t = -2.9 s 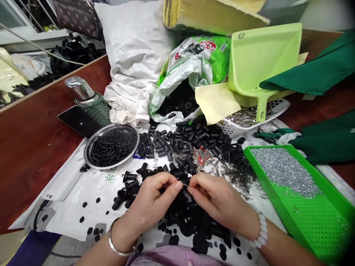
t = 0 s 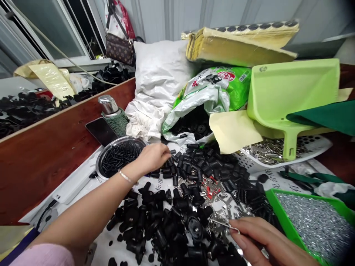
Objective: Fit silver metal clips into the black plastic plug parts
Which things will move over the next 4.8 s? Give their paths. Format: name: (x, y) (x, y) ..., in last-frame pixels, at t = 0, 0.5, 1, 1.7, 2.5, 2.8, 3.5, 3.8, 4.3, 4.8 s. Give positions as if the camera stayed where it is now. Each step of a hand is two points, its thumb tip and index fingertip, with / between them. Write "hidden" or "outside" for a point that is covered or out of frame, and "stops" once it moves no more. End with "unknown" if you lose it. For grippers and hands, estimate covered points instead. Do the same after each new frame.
silver metal clip: hidden hidden hidden (204, 221) (193, 229) (194, 232) (196, 223) (197, 219) (200, 230) (204, 231)
round black plastic plug cap: hidden hidden (188, 146) (196, 210) (190, 219) (192, 222) (196, 220) (199, 230) (196, 231) (201, 235)
left hand: (171, 156)/(169, 156) (184, 138)/(181, 134) (188, 146)/(186, 144) (192, 214)/(197, 203) (182, 218)/(190, 213) (186, 223)/(193, 221) (192, 227)/(197, 221) (186, 229)/(194, 211) (187, 225)/(195, 228) (191, 227)/(199, 227)

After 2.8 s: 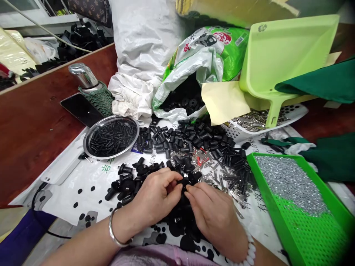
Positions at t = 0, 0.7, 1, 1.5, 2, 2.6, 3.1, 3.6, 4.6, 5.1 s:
silver metal clip: (185, 191) (187, 183) (188, 180) (190, 188) (194, 188) (196, 177) (194, 176) (184, 183) (181, 193) (173, 197)
round black plastic plug cap: (183, 184) (187, 182) (189, 187) (186, 189) (191, 191) (200, 181) (198, 180) (188, 189) (177, 193) (168, 194)
black plastic plug sleeve: hidden hidden hidden hidden hidden hidden (143, 144) (168, 179) (170, 189) (160, 192)
left hand: (178, 185)/(184, 183) (183, 187)/(188, 182) (178, 189)/(185, 174) (179, 186)/(186, 188) (183, 187)/(190, 186) (150, 154)/(151, 145) (149, 147)/(150, 140) (170, 182)/(174, 173) (169, 191)/(174, 181) (162, 197)/(168, 190)
right hand: (190, 191)/(186, 195) (193, 186)/(190, 194) (198, 185)/(194, 186) (186, 200)/(189, 180) (197, 199)/(193, 180) (206, 187)/(203, 180) (205, 186)/(203, 180) (198, 194)/(193, 188) (186, 196)/(181, 194) (175, 210)/(163, 184)

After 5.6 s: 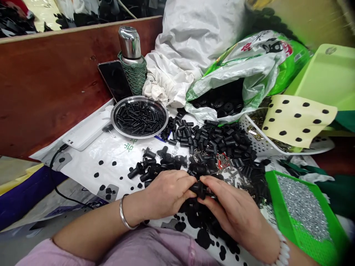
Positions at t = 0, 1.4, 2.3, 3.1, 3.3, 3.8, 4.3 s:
silver metal clip: (207, 194) (215, 188) (214, 178) hidden hidden hidden hidden
round black plastic plug cap: (202, 190) (208, 188) (208, 176) (208, 195) (207, 184) (174, 157) hidden
black plastic plug sleeve: (195, 188) (200, 187) (201, 175) (200, 192) (201, 182) (168, 156) hidden
left hand: (195, 191)/(196, 187) (203, 194)/(203, 185) (197, 179)/(206, 170) (201, 194)/(199, 194) (197, 185)/(203, 179) (166, 164)/(174, 150) (167, 159)/(171, 147)
right hand: (210, 197)/(201, 181) (210, 191)/(209, 199) (208, 189)/(203, 167) (212, 202)/(209, 175) (211, 194)/(205, 172) (245, 170)/(239, 163) (234, 163)/(229, 163)

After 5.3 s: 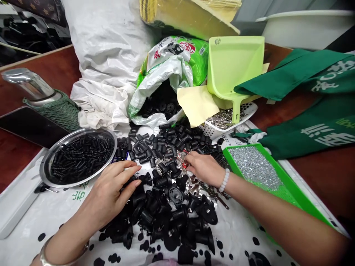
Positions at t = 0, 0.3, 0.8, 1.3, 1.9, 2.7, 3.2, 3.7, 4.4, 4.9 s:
silver metal clip: hidden hidden (197, 165) (194, 168) (190, 173) (183, 177) (184, 179) (180, 184) (174, 192) (169, 199)
round black plastic plug cap: hidden hidden hidden hidden hidden hidden hidden (166, 117) (166, 188) (155, 196)
left hand: (138, 183)/(141, 168) (135, 186)/(138, 172) (165, 193)/(169, 180) (174, 195)/(178, 183) (179, 196)/(182, 182) (170, 168)/(170, 164) (163, 120)/(160, 116) (168, 118)/(167, 118) (161, 185)/(165, 180) (156, 204)/(156, 174)
right hand: (190, 166)/(188, 163) (195, 164)/(192, 166) (207, 162)/(200, 164) (199, 177)/(200, 178) (191, 168)/(192, 171) (189, 181)/(186, 179) (195, 184)/(188, 183) unknown

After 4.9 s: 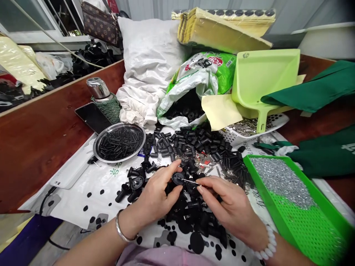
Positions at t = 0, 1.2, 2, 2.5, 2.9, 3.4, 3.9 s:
round black plastic plug cap: (178, 178) (186, 185) (181, 191) (181, 196) (186, 193) (184, 192) (184, 187)
left hand: (178, 186)/(180, 160) (183, 202)/(189, 179) (180, 196)/(188, 186) (176, 195)/(179, 204) (180, 192)/(182, 199) (180, 192)/(181, 201) (179, 185)/(182, 191)
right hand: (203, 188)/(197, 184) (190, 197)/(185, 202) (187, 190)/(183, 193) (185, 204)/(173, 187) (181, 207)/(179, 180) (179, 204)/(178, 179) (178, 201)/(179, 178)

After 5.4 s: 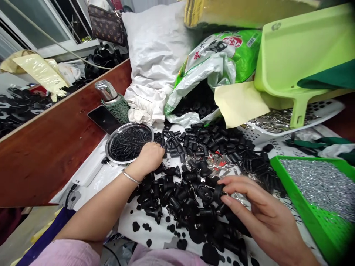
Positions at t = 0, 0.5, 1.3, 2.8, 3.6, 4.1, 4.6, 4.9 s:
silver metal clip: (213, 188) (216, 191) (199, 203) hidden hidden (196, 200) (194, 200) (192, 193)
round black plastic plug cap: (219, 194) (220, 195) (193, 202) (195, 206) (192, 201) (192, 200) (189, 199) (187, 191)
black plastic plug sleeve: hidden (181, 171) (186, 193) (187, 203) (185, 202) (185, 200) (182, 199) (182, 192)
left hand: (164, 157)/(161, 158) (178, 173)/(180, 166) (185, 195)/(188, 192) (189, 209)/(198, 197) (188, 208)/(193, 204) (185, 203)/(193, 194) (184, 201)/(188, 201) (180, 198)/(186, 191)
right hand: (227, 198)/(226, 194) (228, 197)/(228, 194) (203, 205)/(200, 205) (209, 217)/(192, 194) (196, 212)/(186, 188) (197, 210)/(186, 187) (193, 209)/(183, 187) (188, 199)/(185, 180)

